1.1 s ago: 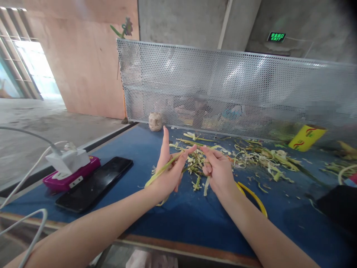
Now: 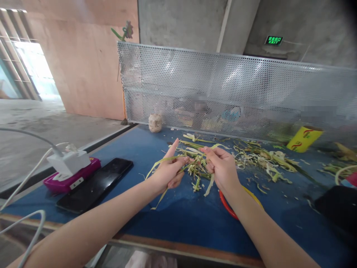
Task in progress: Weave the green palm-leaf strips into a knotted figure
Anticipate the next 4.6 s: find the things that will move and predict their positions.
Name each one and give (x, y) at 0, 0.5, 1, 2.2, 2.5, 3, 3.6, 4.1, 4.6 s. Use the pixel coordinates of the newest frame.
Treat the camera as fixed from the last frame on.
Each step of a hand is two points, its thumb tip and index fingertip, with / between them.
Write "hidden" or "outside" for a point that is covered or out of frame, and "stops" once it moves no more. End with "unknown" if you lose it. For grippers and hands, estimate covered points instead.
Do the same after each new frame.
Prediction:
green palm-leaf strips, partly knotted: (195, 154) (197, 151) (198, 149) (192, 155) (194, 156) (196, 159) (198, 168) (197, 171) (200, 170)
left hand: (187, 158)/(175, 140) (185, 154)/(163, 135) (188, 154)/(168, 129) (186, 154)/(183, 142) (191, 159)/(178, 139) (192, 165)/(182, 136) (193, 176)/(189, 133) (196, 169)/(193, 140) (197, 169)/(196, 142)
right hand: (204, 147)/(202, 151) (207, 146)/(204, 151) (207, 146)/(203, 151) (198, 155)/(196, 148) (200, 153)/(197, 152) (203, 158)/(204, 155) (214, 163)/(212, 163) (209, 161)/(207, 159) (209, 156)/(209, 157)

